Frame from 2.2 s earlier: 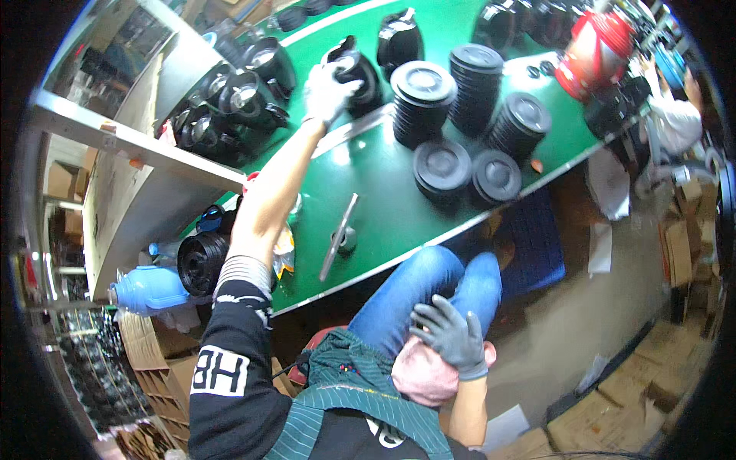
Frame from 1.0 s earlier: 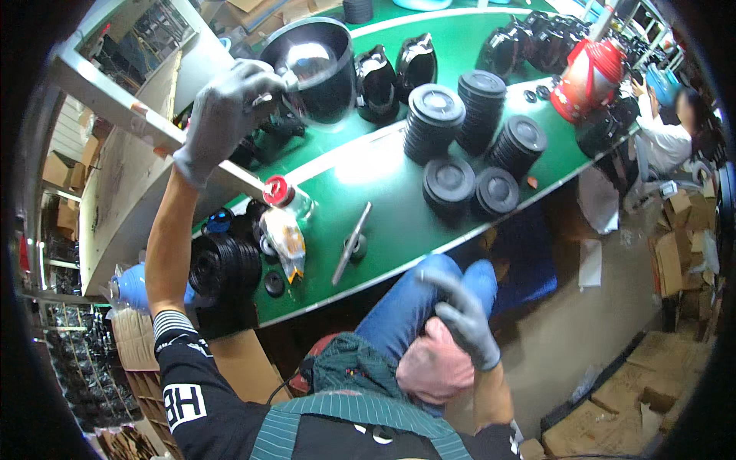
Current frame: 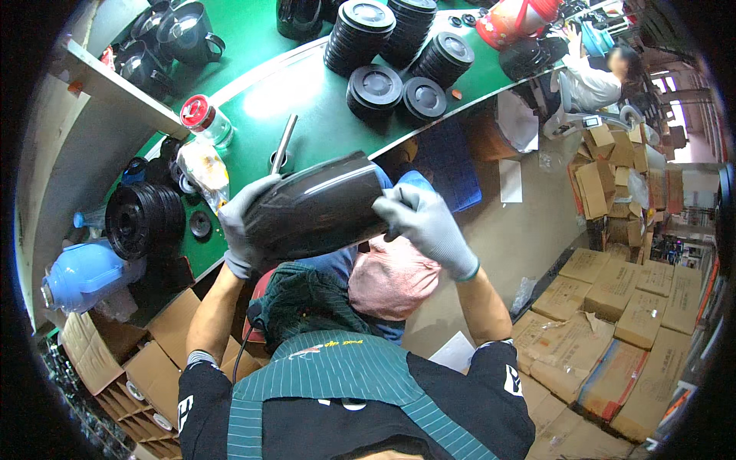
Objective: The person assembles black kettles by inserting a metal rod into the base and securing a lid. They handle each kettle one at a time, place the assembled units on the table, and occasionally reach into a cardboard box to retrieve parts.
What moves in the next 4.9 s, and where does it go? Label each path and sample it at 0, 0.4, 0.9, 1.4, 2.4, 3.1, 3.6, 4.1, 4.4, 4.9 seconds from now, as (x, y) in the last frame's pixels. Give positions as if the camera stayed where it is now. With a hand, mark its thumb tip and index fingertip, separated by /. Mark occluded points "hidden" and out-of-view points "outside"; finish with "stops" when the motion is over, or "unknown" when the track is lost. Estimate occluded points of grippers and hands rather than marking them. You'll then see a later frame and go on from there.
black kettle: (313, 209) (269, 215) (300, 226) (331, 239) (335, 265) (343, 262) (371, 277) (363, 274) (367, 280) (367, 280)
round black base lid: (375, 85) (370, 85) (356, 202) (401, 233) (416, 272) (420, 273) (383, 264) (380, 266) (394, 265) (383, 277)
metal T-handle wrench: (283, 147) (283, 147) (283, 147) (283, 147) (283, 147) (283, 147) (283, 147) (382, 217) (360, 221) (383, 254)
left hand: (276, 209)/(271, 185) (255, 236)/(273, 221) (294, 250)/(300, 222) (281, 232)/(280, 201) (298, 248)/(307, 225) (298, 256)/(302, 213) (288, 203)/(277, 174) (360, 239)/(371, 214) (394, 277)/(406, 222) (381, 192)/(396, 197)
right hand: (379, 202)/(383, 206) (352, 102)/(378, 62) (346, 265)/(344, 174) (408, 238)/(396, 210) (413, 282)/(410, 219) (431, 243)/(403, 213) (369, 261)/(376, 226) (435, 202)/(408, 188) (366, 183)/(348, 172) (426, 301)/(411, 302)

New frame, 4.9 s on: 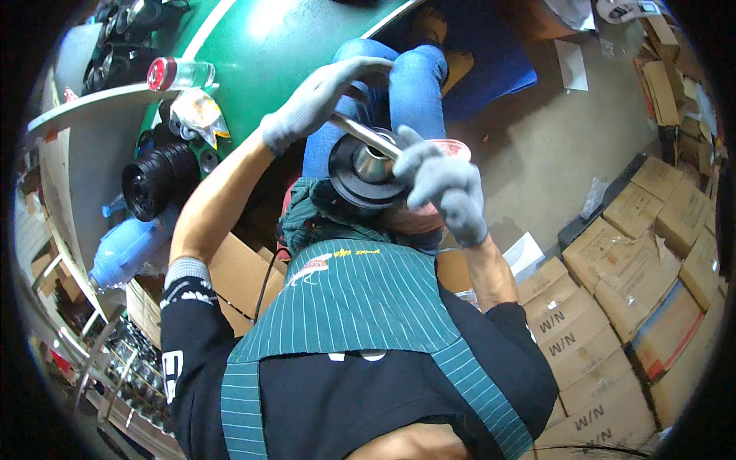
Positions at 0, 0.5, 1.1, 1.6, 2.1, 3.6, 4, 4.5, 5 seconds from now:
black kettle: (366, 184) (366, 184) (366, 184) (366, 184) (370, 180) outside outside outside outside
black kettle: (147, 15) (147, 15) (147, 15) (147, 15) (147, 15) (147, 15) (147, 15) (157, 2) (225, 1)
round black base lid: (366, 170) (373, 158) (365, 169) (359, 177) (366, 150) hidden hidden hidden hidden
metal T-handle wrench: (370, 140) (407, 169) (378, 155) (358, 146) (268, 74) (242, 69) stops
left hand: (350, 66)/(388, 70) (501, 154)/(494, 170) (390, 160)/(364, 162) (361, 143)/(334, 143) (253, 102)/(254, 113) outside outside (150, 20)/(145, 9) (199, 53)/(202, 26)
right hand: (436, 199)/(415, 201) (306, 251)/(327, 226) (367, 58)/(335, 52) (353, 119)/(369, 127) (349, 175)/(371, 116) (370, 65)/(323, 85) (369, 67)/(326, 91) (356, 72)/(319, 93) (276, 61)/(231, 5)

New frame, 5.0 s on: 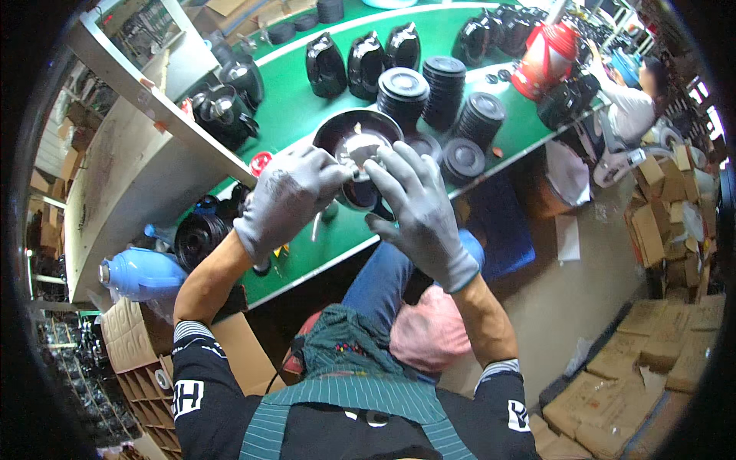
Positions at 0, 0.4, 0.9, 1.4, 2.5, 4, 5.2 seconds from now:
black kettle: (358, 155) (395, 250) (356, 275) (332, 257) (366, 281) (383, 310) (332, 323)
round black base lid: (422, 149) (422, 149) (422, 149) (415, 152) (430, 289) (445, 314) (363, 187)
silvery glass flask liner: (361, 152) (413, 249) (362, 273) (337, 250) hidden hidden (335, 325)
left hand: (336, 188)/(350, 173) (313, 243)/(314, 228) (352, 291)/(363, 266) (332, 263)/(342, 254) (330, 264)/(337, 244) (349, 296)/(356, 271) (343, 299)/(356, 281)
right hand: (378, 221)/(374, 171) (414, 303)/(428, 286) (390, 326)/(379, 304) (400, 167)/(412, 135) (453, 298)/(442, 263) (458, 303)/(452, 276) (361, 235)/(353, 177)

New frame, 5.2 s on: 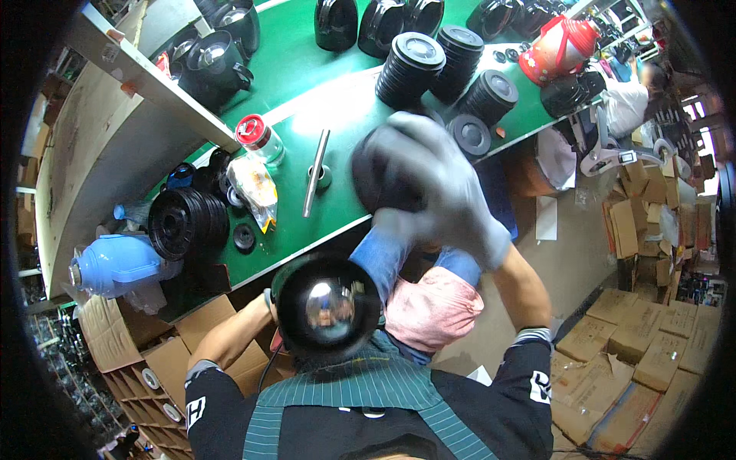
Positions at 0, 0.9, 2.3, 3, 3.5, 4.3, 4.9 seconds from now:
black kettle: (325, 305) (420, 268) hidden hidden hidden hidden hidden
silvery glass flask liner: (330, 308) (436, 284) (515, 313) (375, 280) hidden (82, 399) (72, 383)
left hand: (338, 280)/(351, 260) (408, 323)/(432, 222) (469, 298)/(491, 289) (362, 335)/(343, 320) outside (114, 448)/(108, 432) unknown
right hand: (380, 225)/(378, 157) (436, 279)/(424, 244) (520, 326)/(518, 299) (398, 274)/(415, 246) (321, 285)/(286, 275) (357, 270)/(325, 269) (370, 258)/(341, 259)

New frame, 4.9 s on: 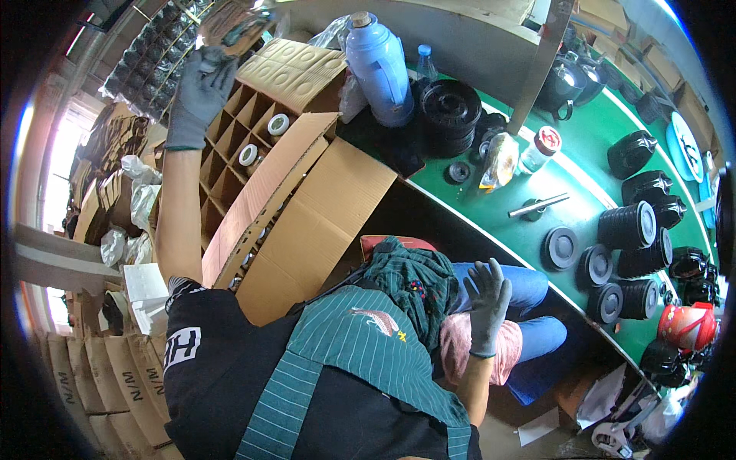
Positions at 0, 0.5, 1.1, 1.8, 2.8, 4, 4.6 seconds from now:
silvery glass flask liner: (236, 31) (207, 90) (235, 92) (245, 96) (246, 108) stops
silvery glass flask liner: (250, 156) (250, 156) (250, 156) (250, 156) (250, 156) (287, 75) (167, 78)
left hand: (200, 57)/(212, 53) (191, 106)/(198, 106) (222, 109)/(227, 107) (231, 115)/(235, 108) (212, 116)/(216, 134) (227, 95)/(231, 85) (162, 102)/(173, 97)
right hand: (510, 281)/(491, 260) (502, 280)/(486, 261) (498, 283)/(482, 264) (496, 291)/(483, 272) stops

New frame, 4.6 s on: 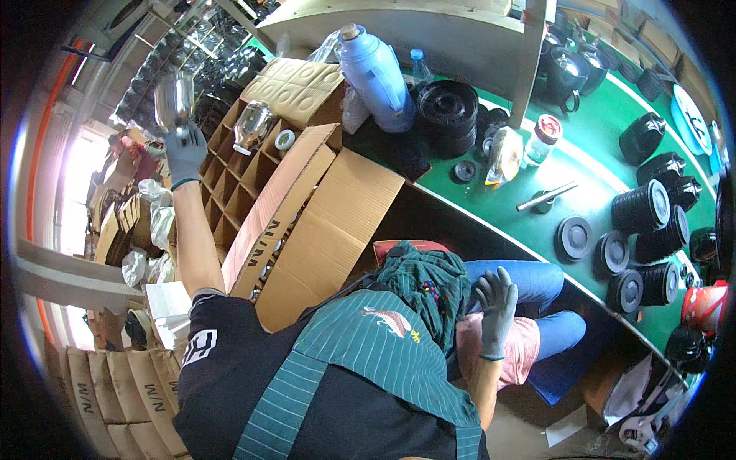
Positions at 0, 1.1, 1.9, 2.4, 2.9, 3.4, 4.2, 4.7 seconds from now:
silvery glass flask liner: (175, 103) (215, 185) stops
silvery glass flask liner: (285, 140) (285, 140) (284, 140) (283, 137) (221, 107) (172, 206) (201, 216) (186, 220)
left hand: (173, 126)/(183, 121) (208, 196)/(222, 193) (283, 142)/(278, 138) (291, 140)/(281, 143) (186, 142)/(197, 137) (191, 216)/(185, 220) (213, 223)/(214, 232) (196, 198)/(194, 196)

